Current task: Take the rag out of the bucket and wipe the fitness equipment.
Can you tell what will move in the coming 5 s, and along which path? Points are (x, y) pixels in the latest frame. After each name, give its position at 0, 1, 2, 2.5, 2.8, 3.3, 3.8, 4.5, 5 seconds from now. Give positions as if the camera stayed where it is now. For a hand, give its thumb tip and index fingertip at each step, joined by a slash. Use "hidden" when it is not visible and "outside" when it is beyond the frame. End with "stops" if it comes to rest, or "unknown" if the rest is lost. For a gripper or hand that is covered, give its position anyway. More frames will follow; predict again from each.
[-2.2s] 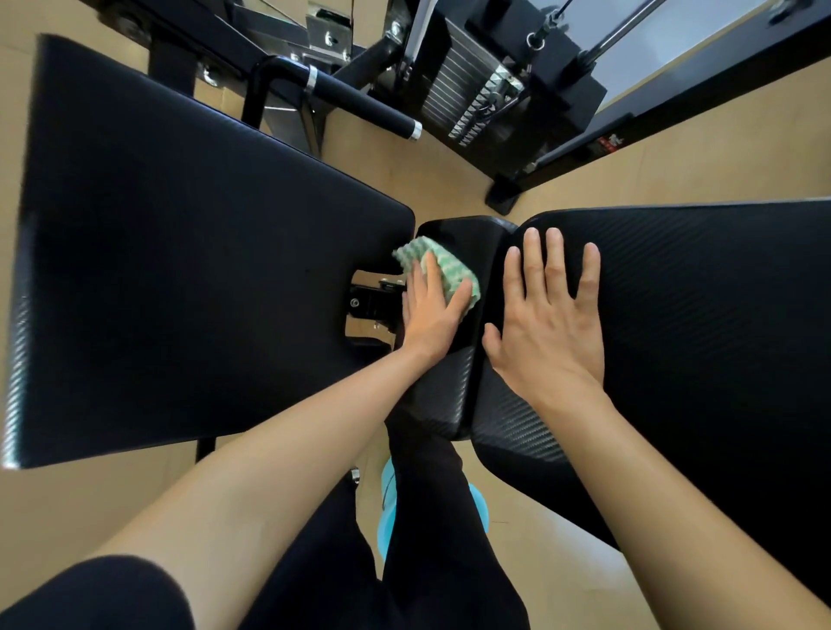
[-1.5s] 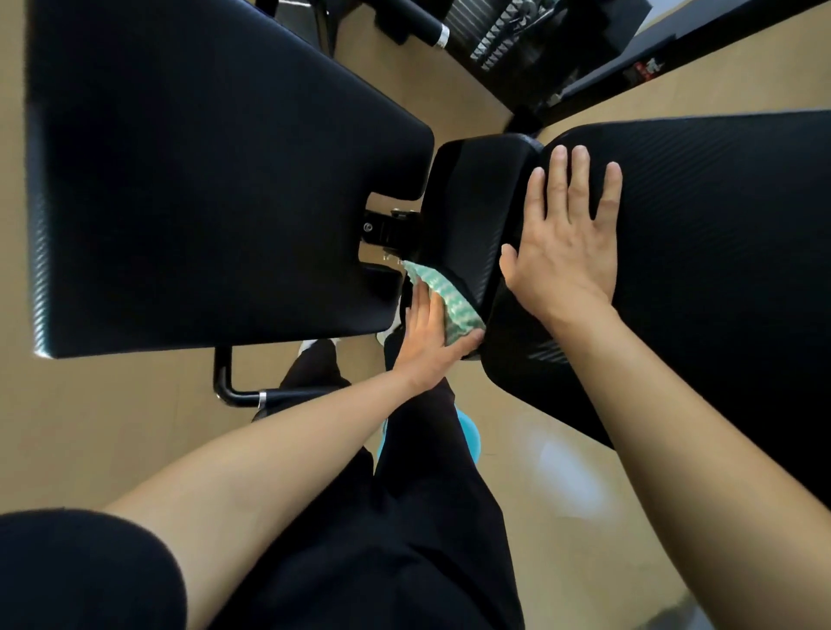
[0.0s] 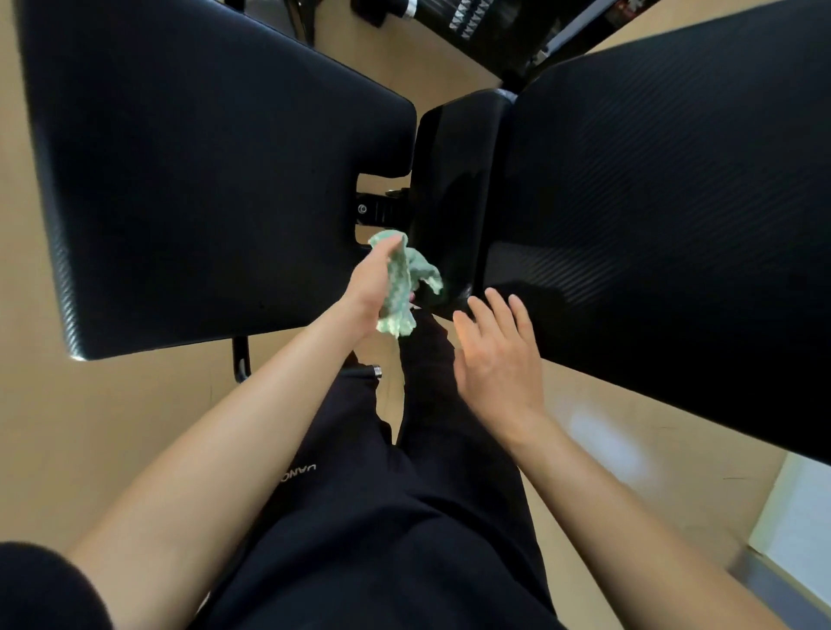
green striped rag: (401, 281) (394, 287) (346, 100) (339, 98) (328, 78) (337, 93) (372, 113) (368, 112) (313, 81)
left hand: (403, 243)/(419, 265) (386, 302)/(382, 308) (288, 55)/(313, 71) (313, 38)/(319, 56) (287, 25)/(281, 41) (324, 90)/(328, 70) (365, 118)/(385, 79) (356, 123)/(380, 74) (291, 91)/(282, 24)
right hand: (475, 347)/(471, 312) (456, 348)/(450, 332) (382, 74)/(379, 92) (365, 99)/(364, 104) (358, 83)/(387, 67) (311, 144)/(340, 93) (374, 121)/(401, 98) (358, 129)/(397, 105) (301, 92)/(319, 41)

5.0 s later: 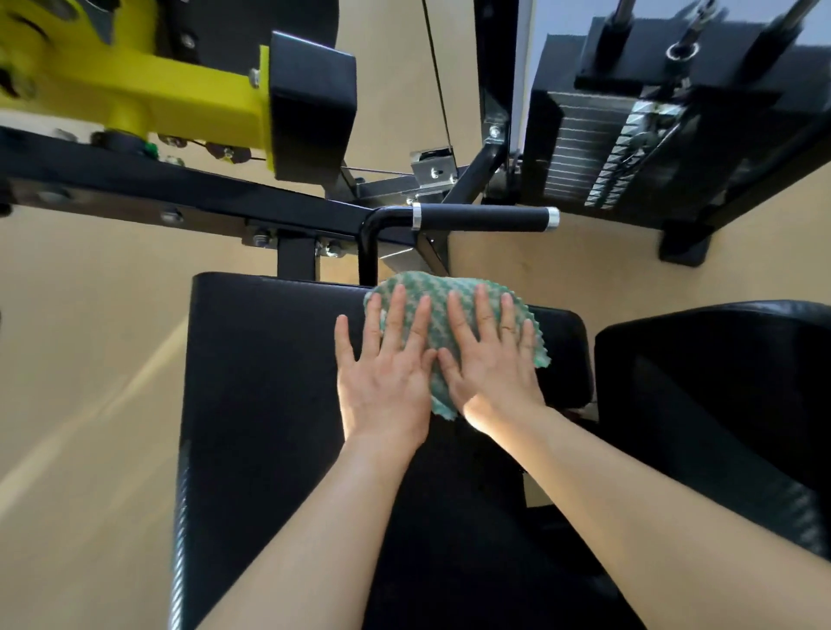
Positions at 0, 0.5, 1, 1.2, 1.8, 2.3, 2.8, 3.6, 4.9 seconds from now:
green striped rag: (452, 331) (471, 384) (383, 345) (403, 390) (324, 339) (282, 372) (282, 393) (350, 517) (474, 424)
left hand: (428, 349)/(414, 290) (456, 412)/(449, 353) (361, 363)/(324, 316) (385, 421)/(346, 376) (298, 358)/(262, 318) (275, 435)/(216, 402) (294, 422)/(254, 377) (286, 608)/(245, 561) outside/(224, 594)
right hand: (439, 344)/(455, 288) (463, 429)/(497, 367) (382, 369)/(393, 306) (417, 447)/(423, 379) (317, 361)/(306, 304) (287, 435)/(258, 383) (297, 425)/(268, 354) (350, 594)/(333, 511) (446, 426)/(477, 371)

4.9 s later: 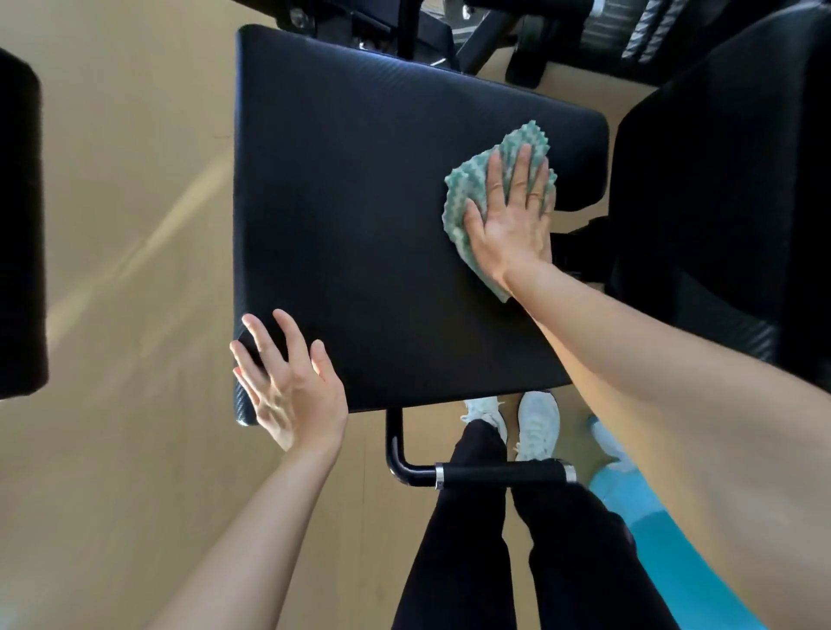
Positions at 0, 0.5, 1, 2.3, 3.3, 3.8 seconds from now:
green striped rag: (495, 205) (394, 341) (543, 326) (523, 347) (390, 353) (391, 357)
left hand: (312, 349)/(277, 320) (315, 346)/(283, 317) (332, 347)/(287, 318) (345, 348)/(295, 317) (330, 367)/(306, 326) (440, 406)/(425, 345)
right hand: (470, 203)/(503, 155) (355, 381)/(348, 331) (533, 334)/(584, 315) (481, 337)/(554, 345) (363, 407)/(355, 329) (441, 410)/(463, 303)

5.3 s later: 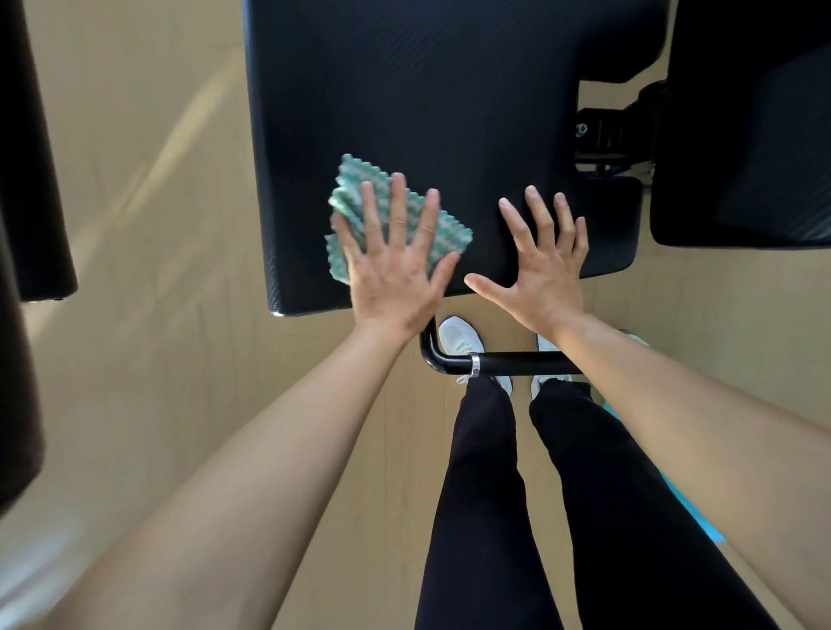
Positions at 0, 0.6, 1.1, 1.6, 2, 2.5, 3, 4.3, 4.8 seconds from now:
green striped rag: (390, 225) (312, 245) (301, 274) (369, 293) (366, 294) (439, 277) (444, 275) (315, 158) (311, 101)
left hand: (455, 249)/(426, 189) (343, 211)/(265, 188) (301, 230)/(274, 280) (387, 249)/(399, 278) (410, 282)/(391, 296) (467, 258)/(453, 288) (455, 258)/(453, 292) (338, 114)/(255, 99) (328, 86)/(236, 104)
right hand: (470, 273)/(509, 199) (461, 265)/(500, 200) (436, 243)/(461, 177) (441, 247)/(463, 177) (452, 251)/(466, 179) (502, 241)/(505, 182) (502, 242)/(505, 184) (490, 225)/(495, 160) (475, 76)/outside

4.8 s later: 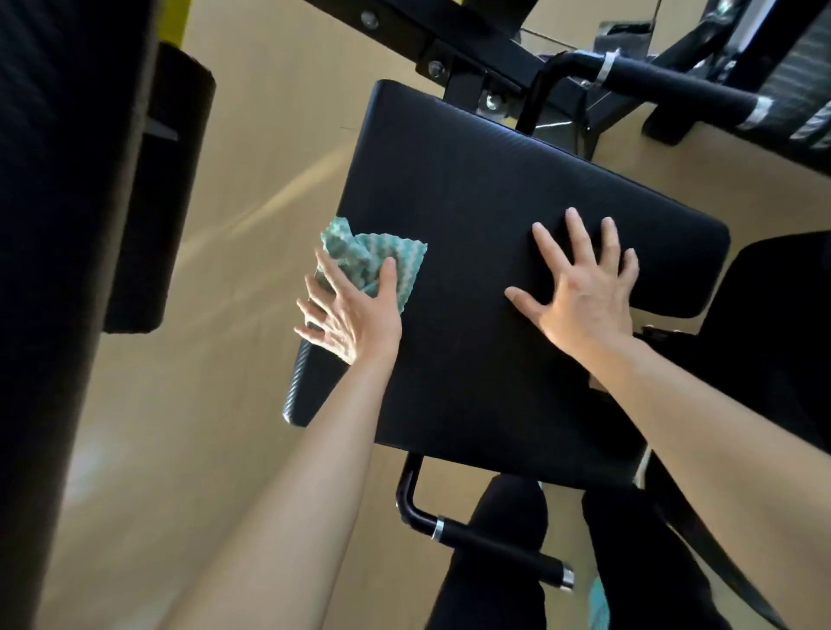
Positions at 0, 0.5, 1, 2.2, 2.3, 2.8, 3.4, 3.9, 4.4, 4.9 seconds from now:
green striped rag: (371, 266) (385, 179) (424, 129) (544, 177) (580, 195) (675, 241) (680, 224) (626, 205) (680, 227) (504, 156)
left hand: (387, 262)/(313, 255) (398, 148)/(350, 135) (475, 109)/(448, 114) (503, 224)/(455, 171) (508, 224)/(455, 170) (511, 226)/(457, 172) (547, 179)/(511, 123) (546, 181)/(510, 128) (531, 183)/(510, 135) (472, 293)/(430, 234)
right hand: (511, 290)/(544, 222) (518, 289)/(546, 226) (519, 290)/(546, 226) (496, 170)/(514, 122) (538, 183)/(566, 145) (633, 204)/(680, 193) (645, 210)/(693, 199) (582, 196)/(620, 159) (640, 223)/(690, 195) (462, 181)/(456, 128)

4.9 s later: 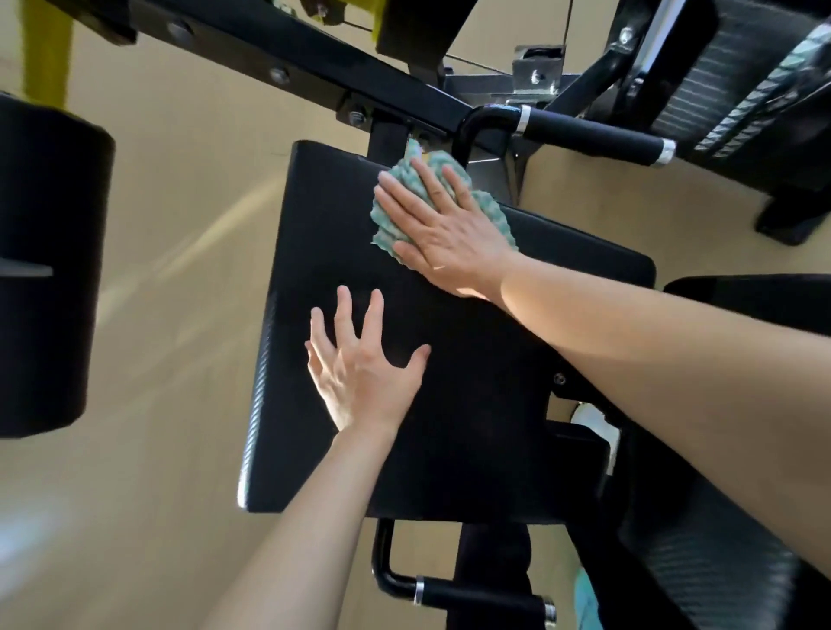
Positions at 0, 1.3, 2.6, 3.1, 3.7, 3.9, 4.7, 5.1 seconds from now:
green striped rag: (436, 210) (425, 606) outside outside outside outside outside outside
left hand: (423, 349)/(372, 294) outside/(358, 588) outside outside outside outside outside outside
right hand: (397, 240)/(384, 185) (428, 607)/(430, 601) outside outside outside outside outside outside/(19, 149)

